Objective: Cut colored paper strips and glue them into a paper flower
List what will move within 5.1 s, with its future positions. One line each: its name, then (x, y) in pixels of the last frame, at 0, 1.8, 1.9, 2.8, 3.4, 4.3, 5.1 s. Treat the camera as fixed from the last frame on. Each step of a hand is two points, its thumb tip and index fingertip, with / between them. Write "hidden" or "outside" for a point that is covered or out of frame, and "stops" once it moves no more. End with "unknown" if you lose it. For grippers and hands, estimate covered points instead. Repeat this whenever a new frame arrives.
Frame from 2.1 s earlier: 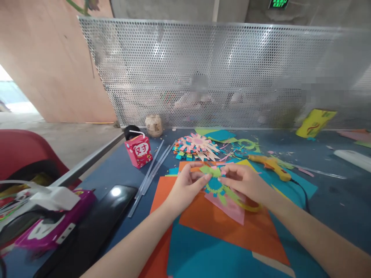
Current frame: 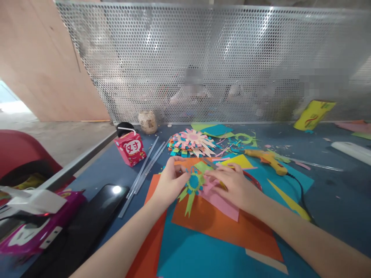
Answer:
yellow hot glue gun: (268, 159) (263, 152) (262, 150) (250, 145) (242, 147) stops
pink paper strip: (209, 182) (190, 161) (191, 161) (193, 162) (194, 163) stops
left hand: (192, 172)/(185, 162) (192, 162)/(192, 161) (191, 162)/(192, 161) (192, 164)/(185, 164) (193, 164)/(187, 164) (194, 165)/(186, 166) (195, 166)/(187, 168)
right hand: (214, 185)/(205, 178) (254, 150)/(270, 162) (255, 147)/(269, 162) (242, 161)/(254, 152) (240, 158)/(248, 153) (242, 159)/(250, 157) (241, 159)/(250, 159)

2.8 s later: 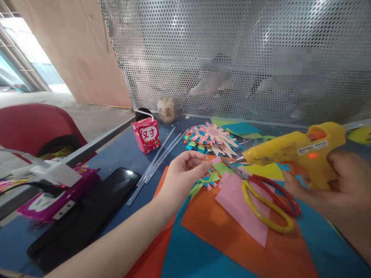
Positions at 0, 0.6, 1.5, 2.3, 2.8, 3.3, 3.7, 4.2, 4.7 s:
yellow hot glue gun: (301, 151) (289, 152) (284, 150) (283, 152) (279, 153) (282, 150) (279, 151) (300, 144) (308, 165)
right hand: (284, 170)/(303, 161) (282, 166)/(296, 161) (284, 167)/(297, 167) (281, 168)/(297, 170) (280, 172)/(288, 167) (287, 167)/(295, 164) (279, 167)/(289, 157) (297, 153)/(308, 160) (305, 166)/(315, 174)

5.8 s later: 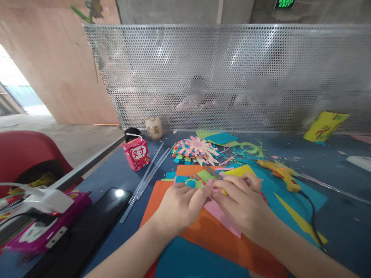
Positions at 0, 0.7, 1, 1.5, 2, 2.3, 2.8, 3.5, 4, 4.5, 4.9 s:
small blue and green paper flower: (191, 183) (191, 183) (191, 183) (190, 186) (198, 191) (198, 191) (202, 207) (205, 213) (206, 218) (205, 220) (208, 198)
pink paper strip: (211, 188) (213, 186) (216, 184) (217, 183) (217, 183) (217, 184) (219, 181) (217, 191) (218, 192) (221, 190) (244, 182)
left hand: (204, 193)/(208, 194) (204, 194)/(214, 182) (204, 197)/(217, 185) (191, 184)/(183, 168) (198, 193)/(190, 173) (198, 193)/(193, 171) (201, 191)/(189, 167) (210, 216)/(200, 181) (206, 225)/(199, 184) (204, 221)/(202, 185) (199, 193)/(209, 198)
right hand: (223, 195)/(214, 197) (220, 192)/(212, 195) (218, 194)/(211, 194) (222, 182)/(221, 188) (223, 182)/(220, 185) (222, 183)/(220, 187) (220, 181)/(221, 182) (216, 189)/(218, 189) (216, 189)/(218, 190) (222, 184)/(222, 186) (247, 176)/(248, 179)

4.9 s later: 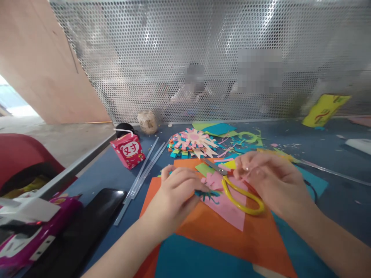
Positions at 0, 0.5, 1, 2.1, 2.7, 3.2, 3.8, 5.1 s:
small blue and green paper flower: (206, 195) (214, 196) (211, 197) (211, 194) (213, 197) (216, 202) (215, 199) (213, 193)
pink paper strip: (246, 175) (240, 196) (237, 212) (225, 193) (224, 194) (226, 191) (224, 185) (230, 205)
left hand: (197, 189)/(208, 193) (192, 209)/(214, 205) (193, 211)/(209, 216) (217, 198)/(198, 176) (216, 202)/(199, 178) (218, 208)/(204, 183) (217, 205)/(203, 181) (201, 194)/(210, 202)
right hand: (250, 169)/(251, 172) (247, 199)/(247, 203) (252, 217)/(242, 224) (224, 192)/(226, 169) (227, 190)/(227, 173) (227, 188)/(228, 177) (222, 193)/(221, 172) (235, 200)/(223, 202)

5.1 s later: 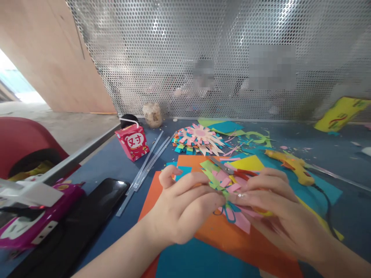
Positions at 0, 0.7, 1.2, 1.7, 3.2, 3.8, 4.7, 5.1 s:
small blue and green paper flower: (225, 193) (218, 186) (206, 172) (199, 171) (199, 169) (198, 164) (201, 165) (204, 177)
yellow hot glue gun: (292, 164) (292, 164) (288, 150) (286, 141) (254, 149) (253, 150) (265, 157) (269, 160)
pink paper strip: (242, 207) (232, 193) hidden hidden hidden hidden hidden hidden
left hand: (209, 192)/(220, 202) (205, 182)/(212, 186) (195, 172)/(202, 175) (188, 179)/(195, 188) (193, 174)/(197, 183) (187, 167)/(193, 173) (187, 167)/(188, 167) (201, 178)/(194, 172)
right hand: (249, 202)/(234, 203) (242, 199)/(237, 199) unknown

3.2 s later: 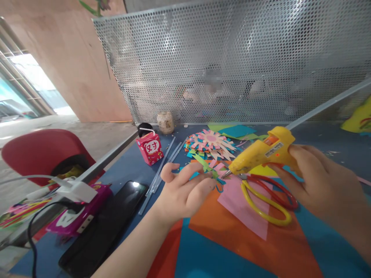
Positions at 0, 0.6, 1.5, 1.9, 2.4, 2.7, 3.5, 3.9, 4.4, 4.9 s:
small blue and green paper flower: (213, 172) (211, 168) (214, 168) (217, 180) (229, 187) (232, 192) (232, 190) stops
yellow hot glue gun: (267, 153) (266, 154) (280, 161) (285, 164) stops
left hand: (208, 176)/(212, 184) (202, 170)/(207, 176) (201, 170)/(202, 170) (215, 181)/(208, 175) (215, 184)/(221, 190) (216, 187)/(224, 194) stops

